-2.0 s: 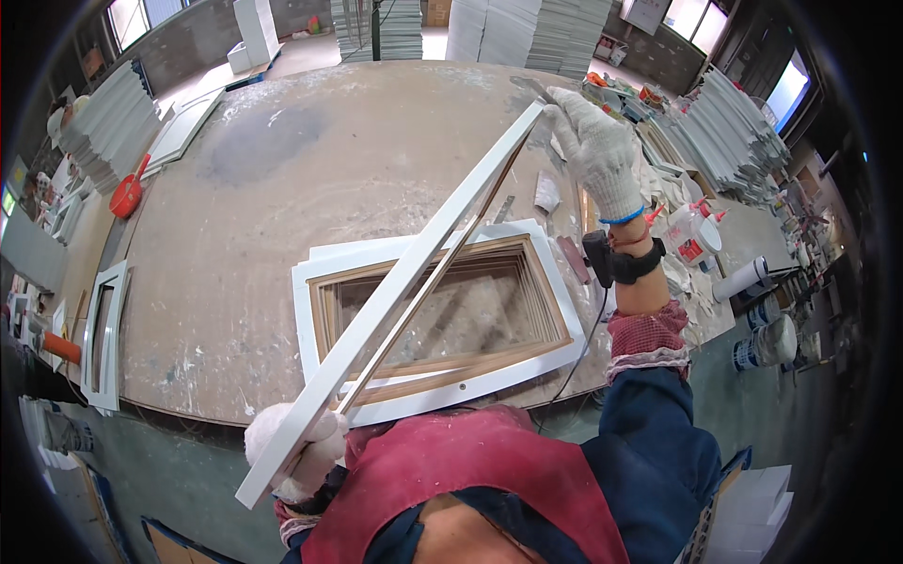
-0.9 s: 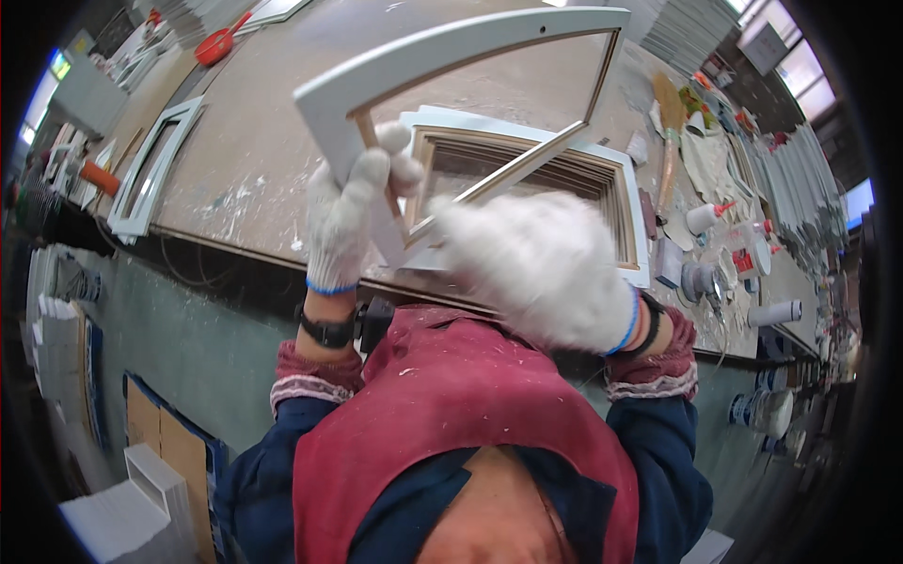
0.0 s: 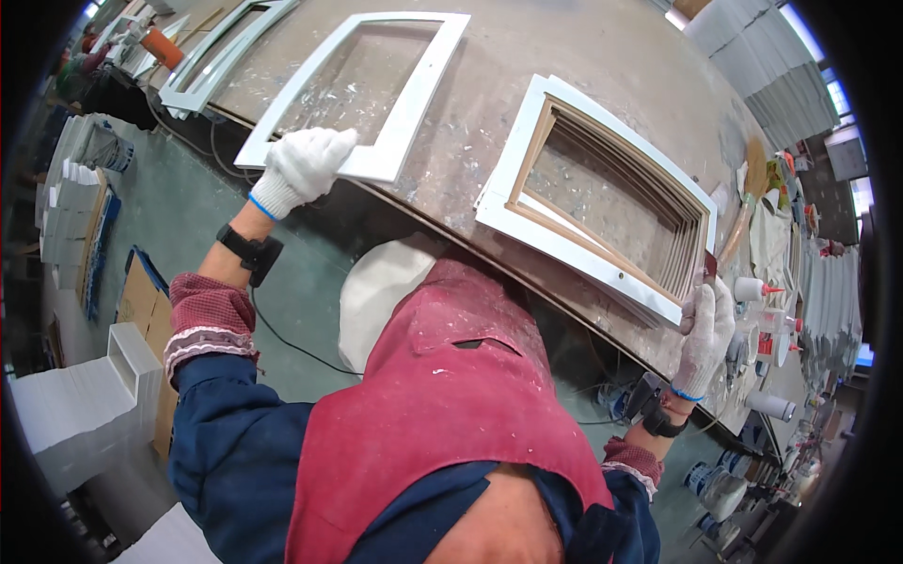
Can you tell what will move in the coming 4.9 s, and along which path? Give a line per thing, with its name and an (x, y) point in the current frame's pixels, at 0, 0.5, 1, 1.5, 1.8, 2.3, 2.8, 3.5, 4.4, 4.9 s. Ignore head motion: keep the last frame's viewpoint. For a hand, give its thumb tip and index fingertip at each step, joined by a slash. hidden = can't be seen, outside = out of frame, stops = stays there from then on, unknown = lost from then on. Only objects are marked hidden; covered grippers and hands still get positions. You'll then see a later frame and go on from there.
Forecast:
white wooden door frame: (360, 96) (386, 86) stops
white wooden door frame: (604, 197) (604, 197) (594, 225) (590, 221) (597, 216) (563, 224) (582, 221) (601, 231) (607, 215) (663, 273)
small metal scraper blade: (710, 265) (713, 309) (679, 342) (668, 345) (688, 336) (674, 332) hidden hidden hidden hidden
left hand: (335, 155)/(349, 132) (350, 176)/(355, 137) (465, 155)/(460, 136) (437, 118)/(431, 116) (447, 129)/(444, 121) (426, 177)/(433, 176) (472, 197)/(489, 166) (512, 104)/(518, 134) (524, 129)/(523, 82) (580, 188)/(595, 113)
right hand: (706, 285)/(701, 273) (709, 321)/(711, 319) (672, 346)/(679, 339) (661, 345)/(672, 336) (678, 338)/(680, 326) (667, 342)/(664, 331) (686, 349)/(699, 334) (675, 345)/(692, 335) (705, 337)/(696, 333) (694, 334)/(682, 331)

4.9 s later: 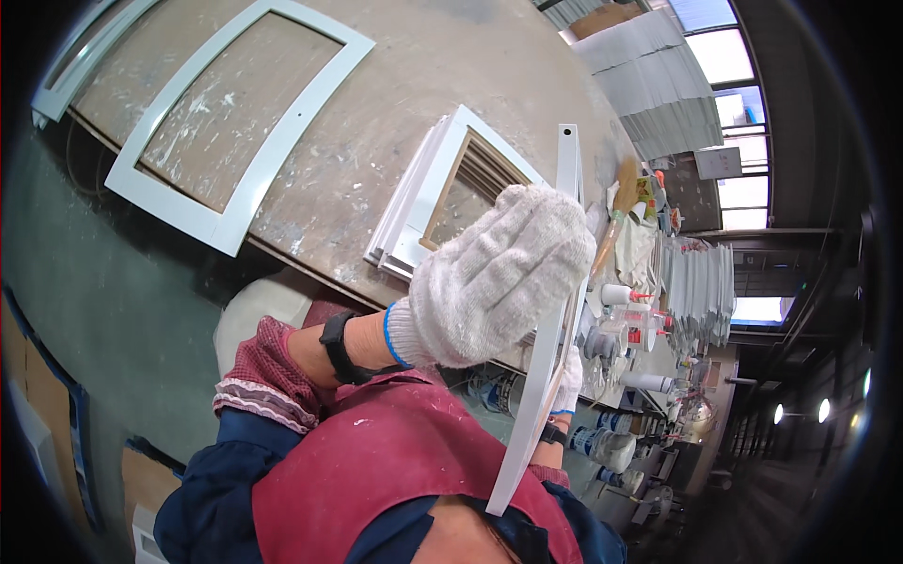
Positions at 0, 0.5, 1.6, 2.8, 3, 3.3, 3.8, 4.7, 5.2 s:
white wooden door frame: (553, 317) (503, 311) (398, 298) (205, 91) (201, 92) (210, 106) (215, 119) (265, 104) (265, 104)
white wooden door frame: (480, 204) (480, 204) (480, 204) (480, 204) (480, 204) (480, 204) (480, 204) (416, 240) (408, 229)
small metal scraper blade: hidden hidden (596, 299) (538, 376) (535, 375) (536, 366) (595, 347) (514, 400) hidden
left hand: (527, 303)/(575, 247) (491, 227)/(519, 204) (223, 272)/(206, 287) (122, 197)/(125, 211) (136, 168)/(138, 184) (143, 185)/(151, 193) (162, 208)/(148, 213) (318, 187)/(310, 162) (293, 173)/(297, 140)
right hand: (572, 351)/(560, 349) (605, 345)/(591, 342) (592, 324)/(559, 308) (530, 383)/(510, 380) (524, 382)/(504, 380) (525, 378)/(504, 372) (583, 352)/(573, 344) (509, 397)/(510, 385) (509, 373)/(530, 362)

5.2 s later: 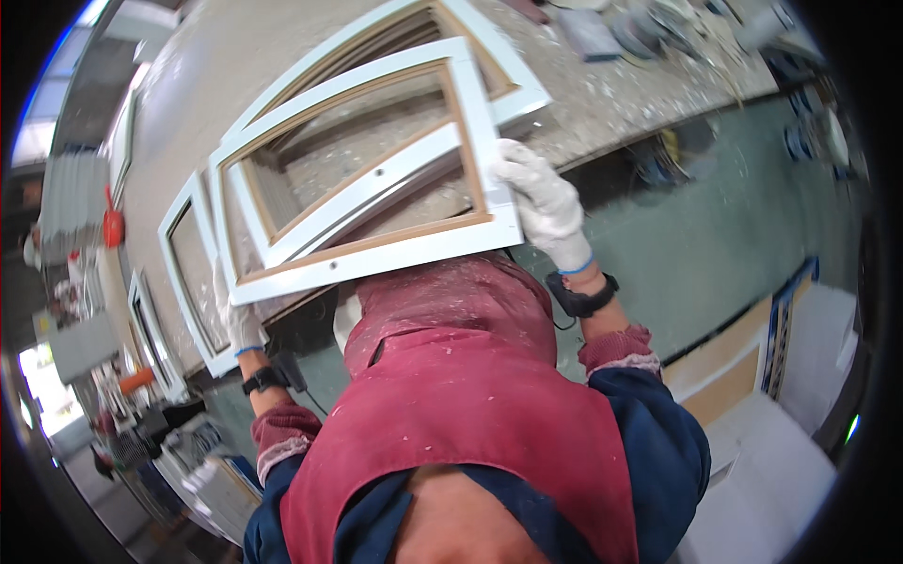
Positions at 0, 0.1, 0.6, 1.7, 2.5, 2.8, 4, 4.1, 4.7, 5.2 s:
white wooden door frame: (360, 169) (362, 172) (323, 157) (397, 159) (369, 186) (363, 187) (253, 202) (237, 217) (202, 291) (205, 289)
white wooden door frame: (378, 120) (378, 120) (378, 120) (378, 120) (378, 120) (378, 120) (378, 120) (378, 120) (378, 120) (388, 145)
small metal scraper blade: hidden hidden hidden hidden hidden (386, 26) (394, 75) (387, 85) (455, 137) (422, 222)
left hand: (236, 277)/(226, 261) (241, 269)/(227, 250) (151, 303)/(147, 266) (288, 298)/(277, 284) (292, 323)/(294, 309) (259, 307)/(278, 307) (247, 364)/(260, 349) (246, 367)/(259, 352) (242, 352)/(256, 350) (259, 265)/(260, 259)
right hand: (513, 189)/(498, 163) (519, 182)/(505, 152) (599, 47)/(599, 26) (475, 16)/(483, 22) (467, 36)/(459, 39) (392, 51)/(390, 64) (378, 110)/(381, 88) (377, 116)/(378, 96) (452, 150)/(445, 103) (452, 226)/(425, 195)

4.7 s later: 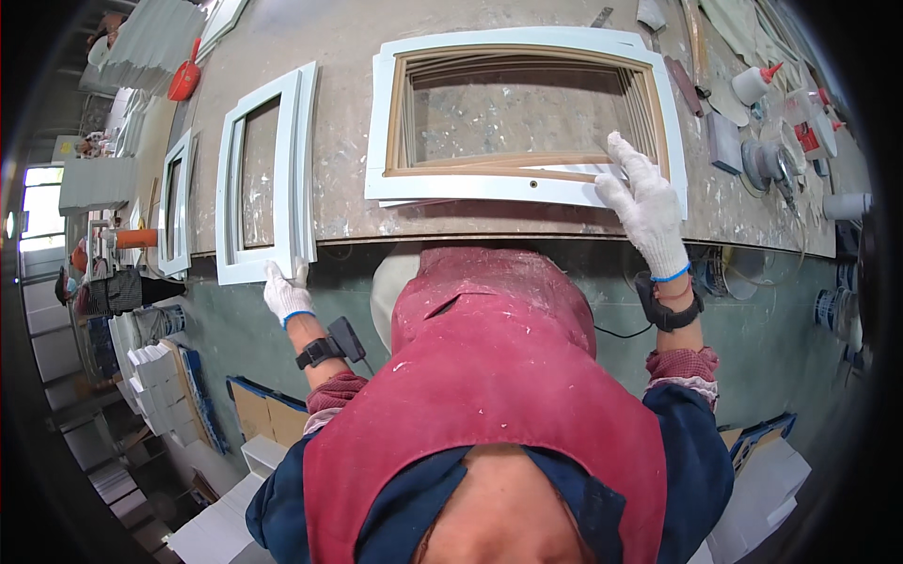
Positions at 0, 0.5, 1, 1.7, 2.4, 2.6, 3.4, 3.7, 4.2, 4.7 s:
white wooden door frame: (525, 116) (525, 138) (488, 175) (641, 66) (565, 41) (549, 57) (492, 28) (423, 21) (289, 104) (270, 179)
small metal scraper blade: (610, 172) (554, 227) hidden hidden hidden hidden hidden hidden (493, 178) (573, 178)
left hand: (273, 254)/(286, 259) (356, 180)/(354, 175) (304, 213)/(307, 208) (488, 200)/(509, 189) (417, 142)/(464, 145) (339, 134)/(364, 114) (390, 191)/(401, 198) (366, 199)/(371, 205) (280, 241)/(290, 248) (251, 260)/(249, 264)
right hand: (603, 181)/(614, 139) (575, 243)/(571, 206) (518, 288)/(529, 271) (702, 143)/(686, 99) (669, 138)/(644, 102) (648, 155)/(625, 108) (484, 242)/(485, 170) (441, 267)/(426, 208) (476, 215)/(465, 180) (587, 198)/(592, 148)

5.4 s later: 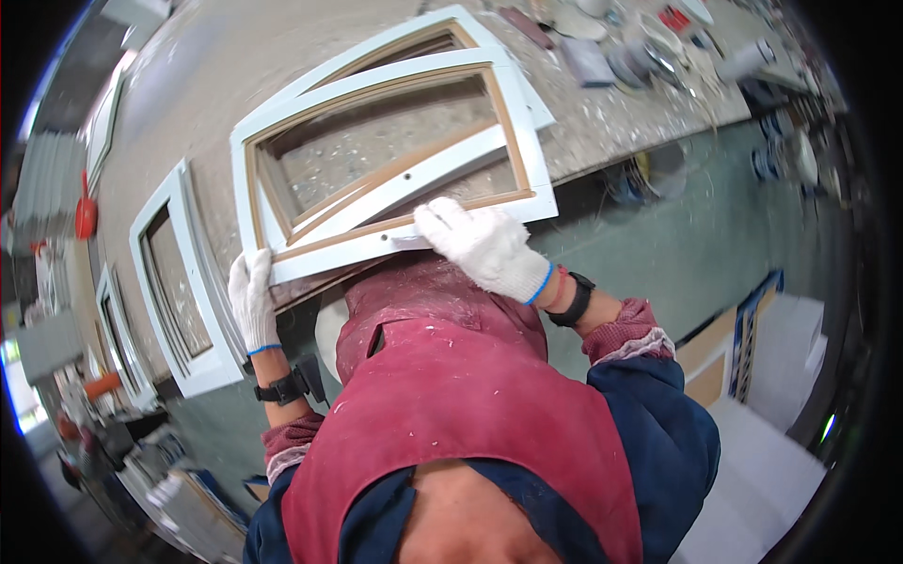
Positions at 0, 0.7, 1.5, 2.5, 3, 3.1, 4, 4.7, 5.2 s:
white wooden door frame: (388, 158) (341, 163) (401, 57) (360, 130) (324, 76) (294, 98) (170, 273) (176, 293) (176, 293)
white wooden door frame: (395, 120) (395, 120) (395, 120) (395, 120) (395, 120) (395, 120) (395, 120) (395, 120) (399, 178)
small metal scraper blade: (411, 243) (379, 229) hidden hidden hidden hidden hidden (411, 209) (422, 282)
left hand: (263, 254)/(260, 253) (150, 279)/(178, 272) (362, 238)/(362, 201) (187, 252)/(205, 219) (228, 264)/(250, 257) (229, 276)/(246, 271) (193, 373)/(200, 376) (206, 310)/(200, 311) (289, 288)/(295, 292)
right hand: (449, 238)/(430, 209) (425, 237)/(390, 205) (525, 76)/(494, 63) (478, 138)/(449, 114) (368, 273)/(347, 237) (357, 292)/(332, 265) (393, 203)/(377, 188) (433, 197)/(405, 175) (449, 266)/(425, 247)

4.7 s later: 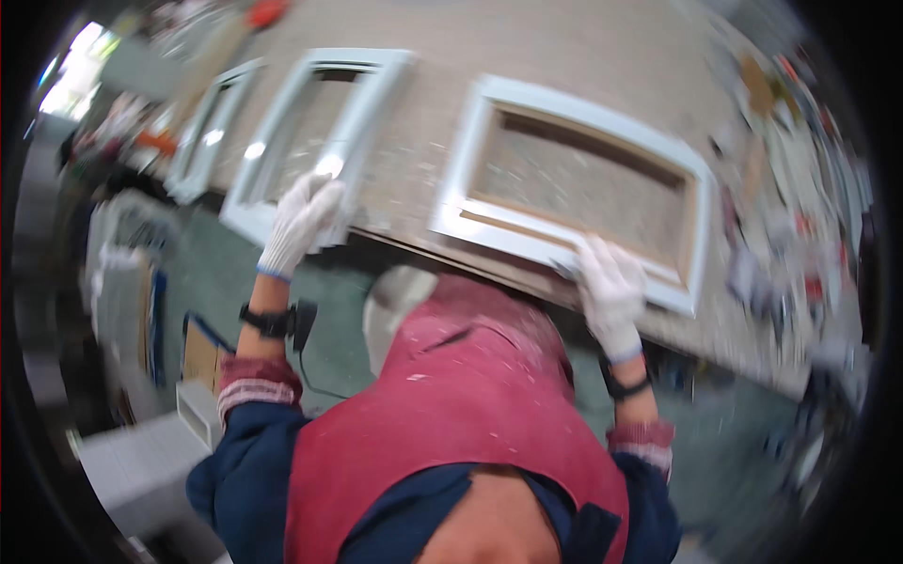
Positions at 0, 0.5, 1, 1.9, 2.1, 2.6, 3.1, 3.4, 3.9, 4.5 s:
white wooden door frame: (581, 190) (566, 236) (553, 232) (655, 140) (642, 168) (614, 165) (559, 111) (524, 109) (488, 89) (311, 149)
small metal scraper blade: (564, 269) (533, 329) hidden hidden hidden hidden hidden hidden hidden hidden
left hand: (329, 189)/(315, 182) (418, 238)/(416, 244) (386, 226)/(388, 247) (561, 254)/(567, 204) (499, 190)/(521, 170) (391, 135)/(429, 132) (377, 191)/(397, 203) (375, 213)/(390, 220) (353, 236)/(374, 226) (226, 209)/(246, 209)
right hand: (584, 274)/(583, 244) (557, 333)/(557, 307) (537, 317)/(546, 299) (735, 247)/(723, 221) (717, 256)/(702, 225) (687, 276)/(673, 241) (547, 304)/(541, 274) (524, 314)/(517, 280) (535, 255)/(523, 228) (569, 256)/(571, 214)

